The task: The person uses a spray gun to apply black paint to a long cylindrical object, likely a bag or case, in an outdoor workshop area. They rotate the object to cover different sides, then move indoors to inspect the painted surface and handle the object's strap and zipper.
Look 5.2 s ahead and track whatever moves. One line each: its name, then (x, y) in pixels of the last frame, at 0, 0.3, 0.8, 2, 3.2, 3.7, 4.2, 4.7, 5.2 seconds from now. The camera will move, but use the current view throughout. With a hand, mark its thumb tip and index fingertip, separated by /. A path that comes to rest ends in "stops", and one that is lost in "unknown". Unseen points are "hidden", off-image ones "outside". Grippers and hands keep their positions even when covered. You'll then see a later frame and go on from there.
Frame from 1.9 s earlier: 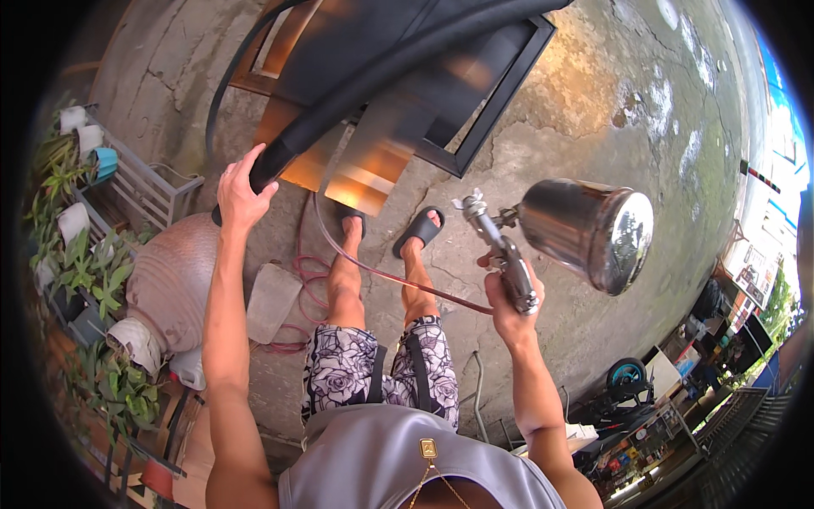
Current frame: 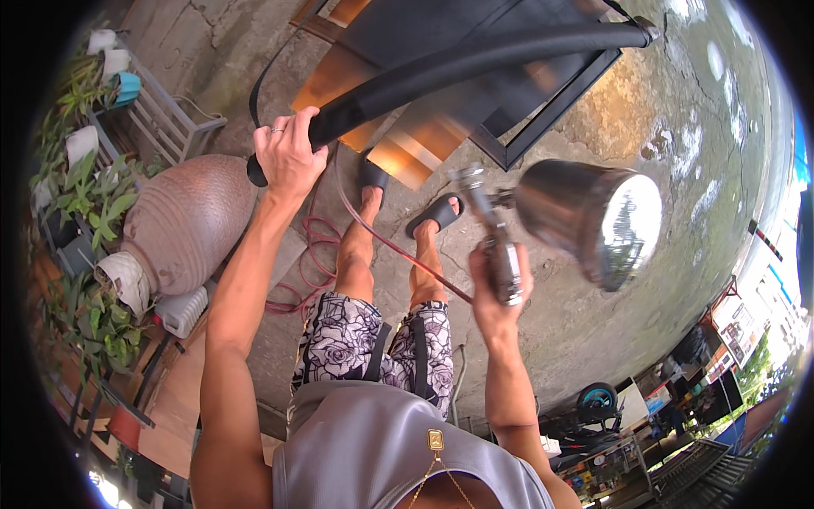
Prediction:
metal spray gun with paint cup: (541, 224) (553, 214) (595, 218) (631, 230) (586, 224) (523, 218) (448, 228) (597, 231) (492, 226)
left hand: (315, 143)/(316, 110) (317, 138)/(314, 108) (324, 132)/(317, 101) (296, 155)/(283, 125) (295, 154)/(267, 125) stops
right hand: (471, 254)/(486, 248) (485, 245)/(494, 226) (541, 234)/(545, 220) (573, 235)/(574, 222) (518, 245)/(521, 243) (456, 257)/(469, 254) (408, 278)/(417, 260) (533, 241)/(531, 243) (436, 274)/(446, 268)

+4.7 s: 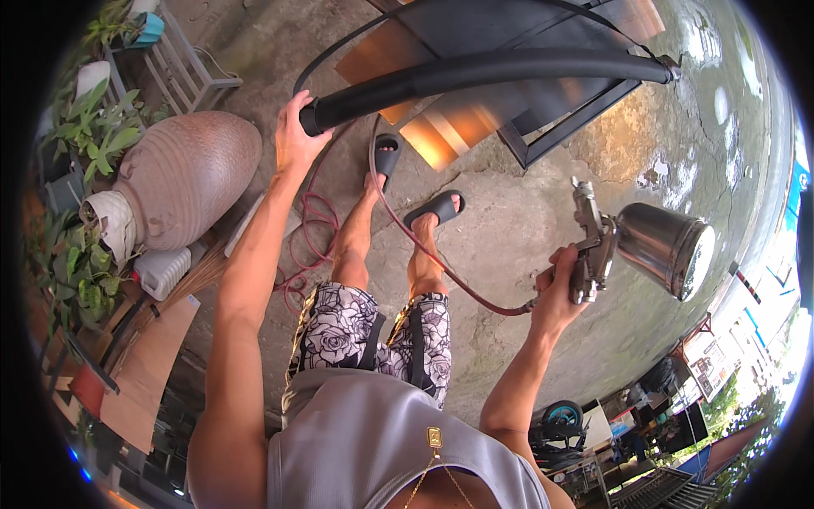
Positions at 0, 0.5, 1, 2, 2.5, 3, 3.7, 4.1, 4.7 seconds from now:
metal spray gun with paint cup: (621, 244) (529, 225) (580, 237) (466, 220) (629, 226) (601, 216) (535, 212) (655, 272) (634, 274)
long black tube case with strap: (478, 69) (480, 67) (483, 68) (483, 72) (478, 68) (481, 67) (493, 66) (502, 69) (492, 51)
left hand: (329, 126)/(306, 91) (325, 125)/(303, 89) (323, 128)/(306, 93) (318, 128)/(311, 95) (315, 120)/(312, 92) (318, 115)/(313, 87) (316, 116)/(307, 84) (322, 127)/(318, 85) (312, 124)/(314, 87)
right hand: (563, 246)/(559, 249) (469, 265)/(479, 261) (523, 254)/(525, 254) (425, 267)/(438, 266) (564, 236)/(562, 238) (535, 238)/(538, 236) (468, 260)/(487, 248) (611, 268)/(609, 260) (591, 276)/(591, 264)

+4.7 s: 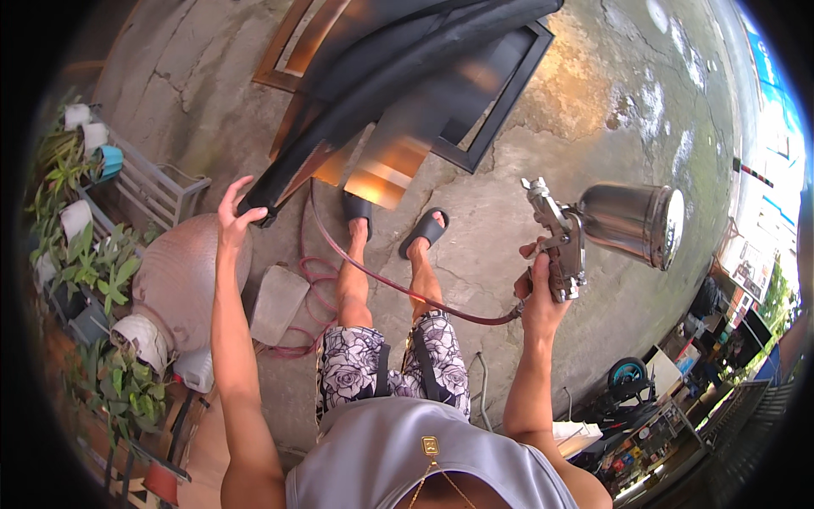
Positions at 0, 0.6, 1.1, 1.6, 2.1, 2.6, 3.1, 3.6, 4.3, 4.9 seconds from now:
metal spray gun with paint cup: (588, 232) (586, 234) (581, 234) (533, 224) (557, 192) (441, 257) (507, 232) (555, 223) (520, 226) (419, 280)
long black tube case with strap: (384, 79) (367, 89) (352, 88) (336, 94) (326, 98) (326, 99) (331, 93) (334, 93) (339, 93) (342, 92)
left hand: (262, 212)/(253, 179) (257, 207)/(259, 189) (242, 201)/(257, 204) (232, 191)/(268, 205) (219, 187)/(264, 203) (214, 186)/(260, 200) (215, 188)/(257, 200) (217, 191)/(256, 199) (223, 196)/(252, 200) (222, 197)/(250, 199)
right hand: (540, 252)/(540, 239) (538, 257)/(536, 242) (533, 257)/(530, 242) (470, 268)/(478, 248) (491, 228)/(493, 221) (399, 310)/(410, 294) (445, 284)/(453, 273) (494, 259)/(495, 252) (458, 278)/(466, 270) (385, 329)/(391, 314)

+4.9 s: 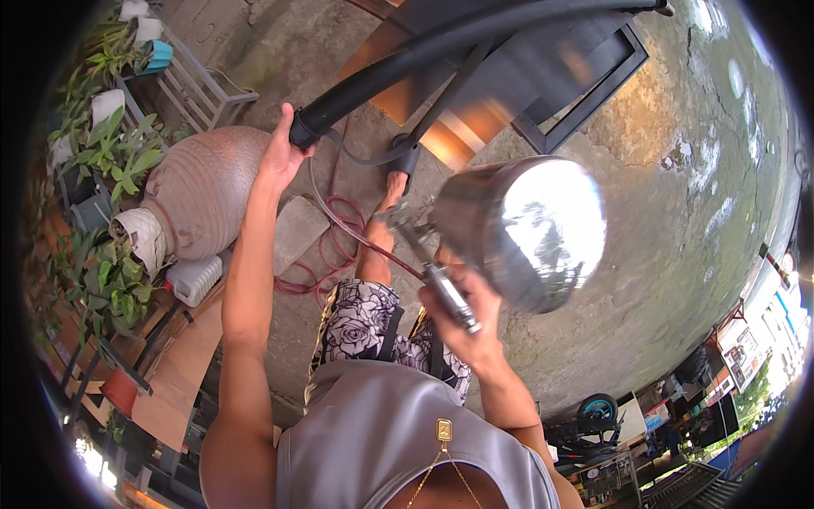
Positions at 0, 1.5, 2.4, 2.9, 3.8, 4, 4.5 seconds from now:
metal spray gun with paint cup: (483, 248) (471, 234) (513, 236) (535, 229) (502, 231) (626, 209) (513, 236)
long black tube case with strap: (445, 39) (446, 41) (426, 41) (425, 44) (421, 42) (421, 43) (425, 48)
left hand: (283, 103)/(311, 116) (283, 107)/(309, 115) (287, 89)/(320, 123) (287, 92)/(325, 125) (286, 94)/(320, 122) stops
right hand: (430, 289)/(442, 275) (427, 279)/(441, 272) (456, 274)/(470, 261) (476, 264)/(489, 260) (458, 261)/(474, 256) (565, 225)/(563, 222) (460, 271)/(476, 266)

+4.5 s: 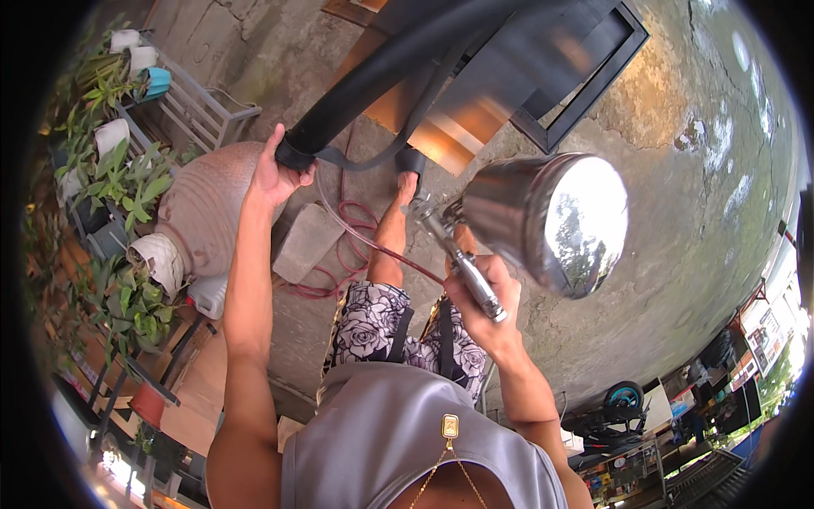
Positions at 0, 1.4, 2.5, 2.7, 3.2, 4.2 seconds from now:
metal spray gun with paint cup: (505, 239) (607, 248) (580, 261) (580, 261) (585, 253) (595, 252)
long black tube case with strap: (407, 51) (411, 54) (415, 67) (414, 67) (422, 62) (470, 42)
left hand: (274, 122)/(311, 140) (285, 125)/(320, 162) (311, 184)/(286, 143) (316, 186)/(283, 140) (320, 176)/(271, 134) (321, 153)/(293, 120)
right hand: (453, 278)/(469, 272) (560, 259)/(562, 246) (533, 276)/(538, 260) (533, 275)/(539, 259) (535, 269)/(539, 253) (542, 270)/(546, 257)

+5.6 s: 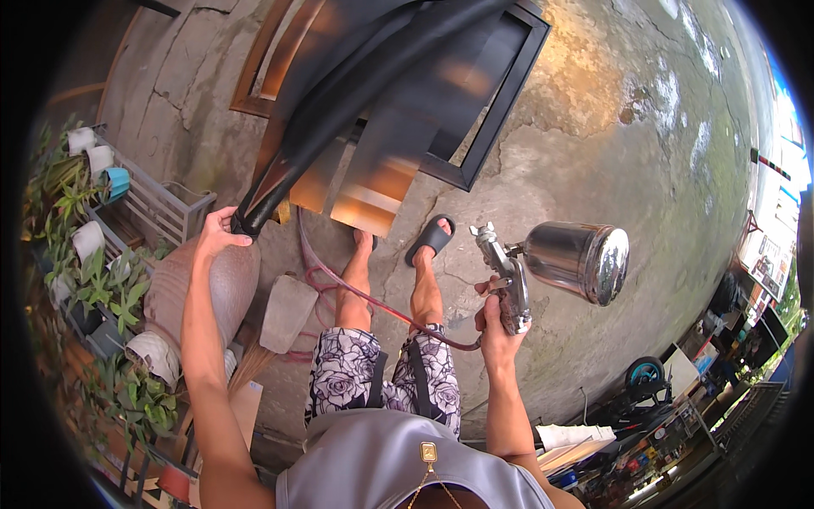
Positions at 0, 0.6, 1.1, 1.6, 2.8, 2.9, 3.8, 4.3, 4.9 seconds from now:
metal spray gun with paint cup: (541, 266) (536, 257) (535, 256) (530, 257) (561, 270) (555, 262) (574, 234) (595, 223) (654, 175)
long black tube case with strap: (350, 92) (373, 87) (380, 86) (386, 70) (405, 46) (407, 45) (384, 11) (371, 6) (367, 7)
left hand: (247, 244)/(245, 211) (261, 234)/(237, 203) (262, 232)/(245, 202) (263, 233)/(246, 192) (349, 134)/(309, 73) (395, 106)/(375, 37) (351, 57)/(347, 17) (333, 48)/(334, 11) (330, 46)/(332, 16)
right hand: (488, 295)/(490, 282) (484, 290)/(488, 274) (482, 290)/(485, 276) (479, 294)/(479, 286) (505, 298)/(510, 277) (499, 287)/(504, 270) (546, 256)/(548, 239) (571, 237)/(563, 234) (622, 180)/(618, 163)

